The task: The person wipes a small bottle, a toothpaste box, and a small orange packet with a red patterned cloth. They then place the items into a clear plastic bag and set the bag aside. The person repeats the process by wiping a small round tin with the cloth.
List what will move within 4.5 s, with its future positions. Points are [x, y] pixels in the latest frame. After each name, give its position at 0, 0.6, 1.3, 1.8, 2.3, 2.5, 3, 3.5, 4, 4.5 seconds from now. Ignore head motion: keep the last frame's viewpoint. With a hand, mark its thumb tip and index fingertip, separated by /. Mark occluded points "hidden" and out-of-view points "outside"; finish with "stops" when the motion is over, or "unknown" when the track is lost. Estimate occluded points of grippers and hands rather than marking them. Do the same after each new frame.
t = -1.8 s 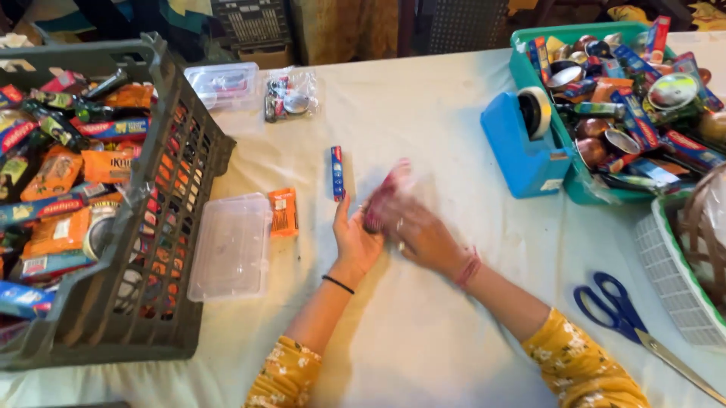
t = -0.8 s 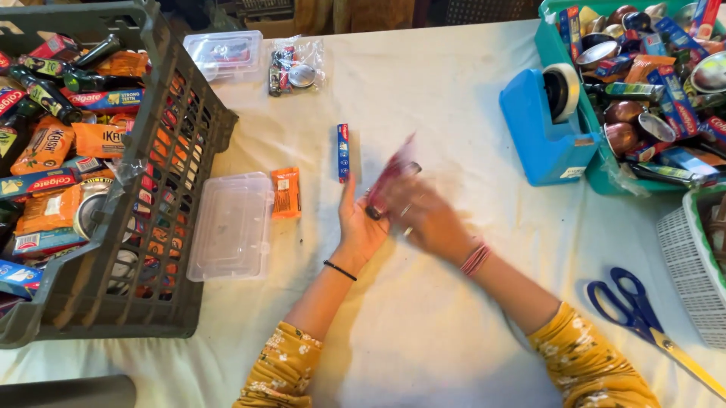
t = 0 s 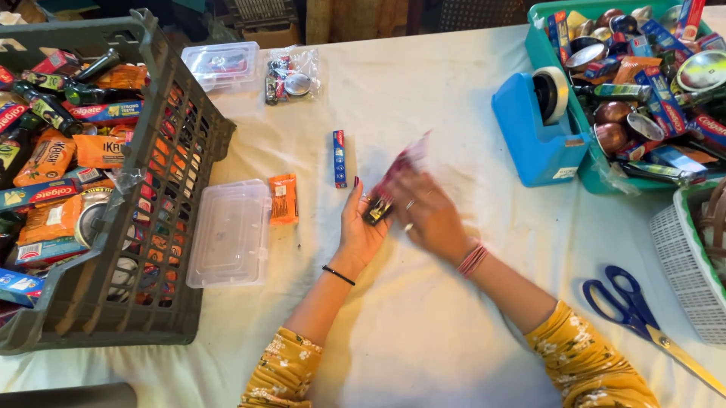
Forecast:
small dark green bottle: [380, 207] [397, 205] [417, 202] [396, 204] [396, 203] [400, 172] [409, 168] [399, 205] [422, 194] [400, 212]
red patterned cloth: [400, 170] [389, 180] [426, 179] [408, 168] [415, 161] [381, 190] [384, 197] [421, 167] [440, 170] [400, 172]
left hand: [356, 182]/[384, 182] [361, 183]/[387, 178] [422, 212]/[419, 189] [375, 186]/[404, 187] [373, 184]/[402, 183] [358, 184]/[394, 183] [362, 183]/[393, 182] [385, 188]/[406, 191] [425, 213]/[419, 188] [396, 191]/[405, 213]
right hand: [402, 212]/[390, 185] [384, 231]/[374, 207] [439, 174]/[432, 166] [417, 196]/[410, 178] [425, 197]/[410, 173] [404, 241]/[375, 219] [399, 230]/[382, 213] [422, 188]/[413, 170] [452, 164]/[444, 174] [413, 201]/[403, 175]

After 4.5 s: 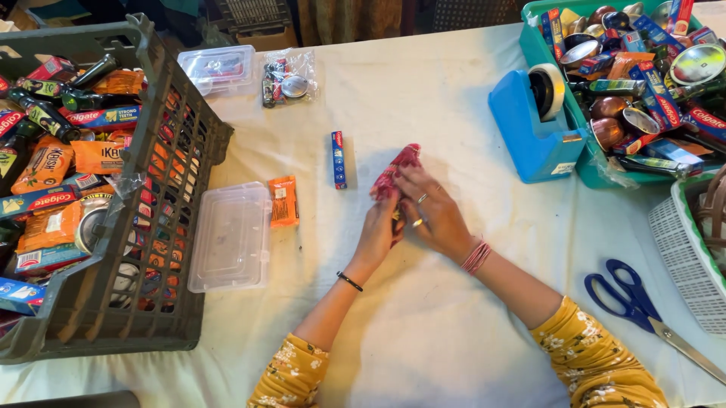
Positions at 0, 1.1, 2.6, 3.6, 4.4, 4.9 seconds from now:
small dark green bottle: [396, 213] hidden [433, 202] [395, 181] [419, 196] [422, 201]
red patterned cloth: [395, 173] [387, 177] [419, 185] [417, 203] [420, 178] [420, 172]
left hand: [391, 192]/[401, 214] [397, 199]/[393, 185] [435, 230]/[418, 218] [402, 207]/[398, 211] [426, 221]/[406, 211] [427, 228]/[410, 219]
right hand: [409, 202]/[397, 176] [406, 199]/[398, 170] [446, 175]/[419, 172] [417, 192]/[417, 186] [439, 166]/[423, 173] [442, 163]/[426, 171]

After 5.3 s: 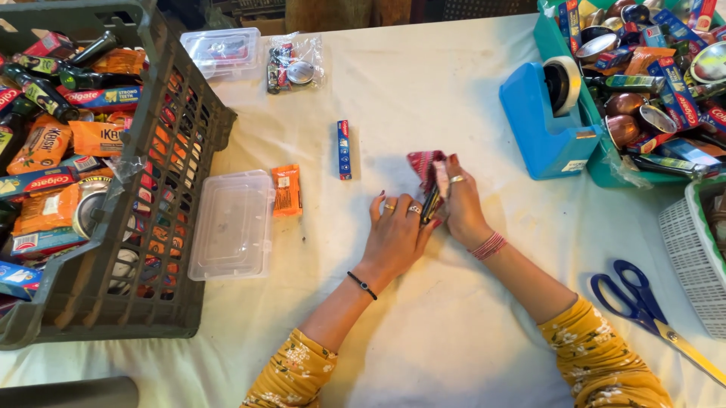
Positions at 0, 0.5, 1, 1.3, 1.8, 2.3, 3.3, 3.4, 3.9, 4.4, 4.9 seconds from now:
small dark green bottle: [432, 202] [436, 191] [420, 193] [413, 192] [409, 170] [425, 191] [407, 164] [396, 169] [399, 181] [427, 193] [416, 187]
red patterned cloth: [430, 170] [460, 168] [432, 168] [404, 171] [386, 177] [431, 154] [424, 196] [423, 194] [420, 198] [424, 177] [441, 146]
left hand: [434, 225]/[420, 212] [425, 217]/[417, 212] [419, 217]/[411, 213] [418, 208]/[405, 207] [389, 192]/[399, 204] [418, 212]/[418, 223] [415, 206]/[404, 211] [416, 207]/[399, 218] [393, 196]/[380, 167] [415, 207]/[400, 198] [412, 204]/[394, 201]
right hand: [452, 158]/[433, 169] [486, 155]/[449, 147] [443, 169]/[436, 157] [426, 180]/[419, 169] [419, 206]/[399, 184] [450, 167]/[439, 162] [420, 185]/[407, 194] [417, 189]/[404, 196] [418, 195]/[412, 207] [451, 160]/[422, 175] [441, 169]/[431, 176]

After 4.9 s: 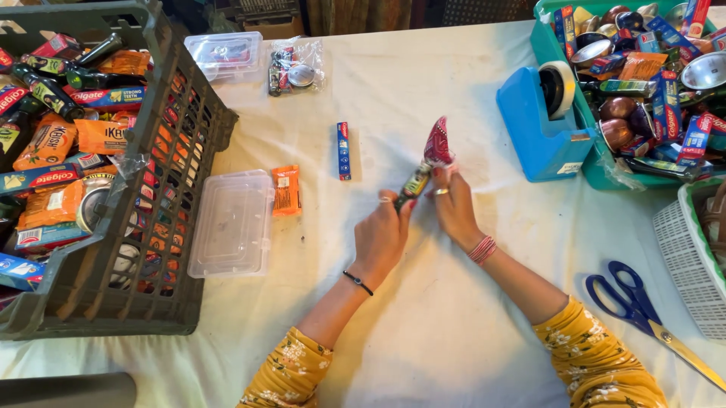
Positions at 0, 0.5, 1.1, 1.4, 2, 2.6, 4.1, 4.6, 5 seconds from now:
small dark green bottle: [414, 186] [406, 166] [409, 186] [423, 195] [457, 148] stops
red patterned cloth: [439, 146] [390, 172] [420, 152] [426, 163] [406, 191] [392, 198] [410, 182] [397, 213] [410, 206]
small blue and red toothpaste box: [343, 151] [343, 151] [343, 151] [343, 151] [394, 173] [419, 176] [393, 175] [383, 171] [410, 201]
left hand: [410, 203]/[393, 200] [404, 203]/[391, 197] [408, 198]/[401, 186] [420, 212]/[413, 192] [395, 191]/[386, 188] [395, 206]/[395, 172] [392, 189]/[379, 166] [381, 178]/[375, 155] [402, 193]/[406, 171]
right hand: [439, 169]/[429, 176] [413, 199]/[408, 171] [439, 173]/[435, 141] [439, 170]/[436, 164] [427, 190]/[420, 179] [407, 209]/[398, 194] [419, 181]/[411, 173] [403, 194]/[399, 203] [422, 177]/[399, 195]

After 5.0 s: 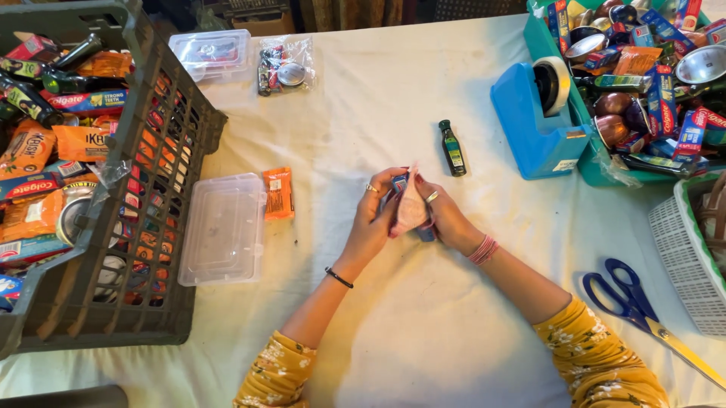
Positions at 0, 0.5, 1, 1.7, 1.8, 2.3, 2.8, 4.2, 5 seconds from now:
red patterned cloth: [408, 206] [404, 227] [405, 209] [438, 176] [441, 173] [434, 169] [427, 173] [405, 192] [408, 200]
small blue and red toothpaste box: [408, 202] [391, 184] [427, 233] [434, 215] [432, 213] [420, 199] [413, 203] [425, 157] [411, 174]
left hand: [400, 194]/[403, 172] [396, 189]/[394, 172] [395, 189]/[402, 182] [436, 242]/[418, 231] [431, 236]/[416, 229] [406, 207]/[401, 213] [416, 214]/[402, 220] [405, 208]/[396, 214] [404, 208]/[393, 225]
right hand: [420, 177]/[397, 196] [405, 193]/[392, 207] [412, 185]/[396, 203] [459, 157]/[430, 169] [454, 159]/[430, 165] [461, 155]/[429, 157] [447, 163]/[423, 164] [425, 178]/[407, 177] [423, 176]/[408, 182]

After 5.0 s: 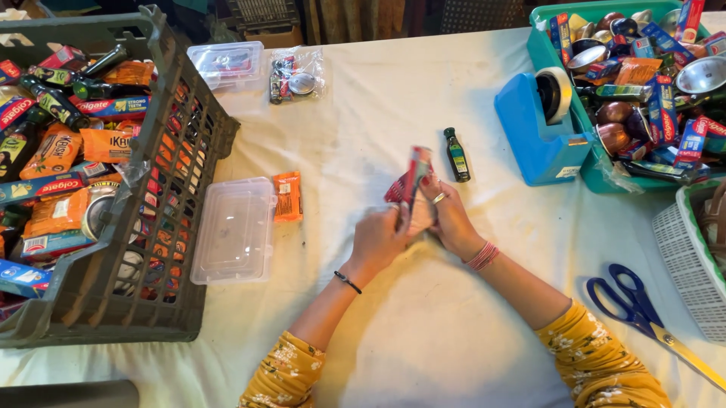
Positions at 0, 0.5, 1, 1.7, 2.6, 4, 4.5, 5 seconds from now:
red patterned cloth: [413, 202] [449, 181] [413, 197] [431, 183] [425, 182] [407, 208] [408, 206] [431, 191]
small blue and red toothpaste box: [415, 176] [434, 205] [422, 176] [424, 201] [425, 193] [423, 171] [413, 165] [426, 161]
left hand: [409, 209]/[398, 226] [426, 223]/[412, 233] [394, 198]/[400, 227] [413, 205]/[416, 233] [423, 218]/[410, 234] [395, 201]/[398, 233] [401, 204]/[403, 217] [311, 199]/[292, 180]
right hand: [427, 178]/[413, 184] [465, 158]/[445, 165] [435, 169]/[426, 179] [446, 164]/[429, 170] [451, 165]/[429, 168] [412, 196]/[405, 200] [413, 194]/[404, 203] [444, 178]/[444, 156]

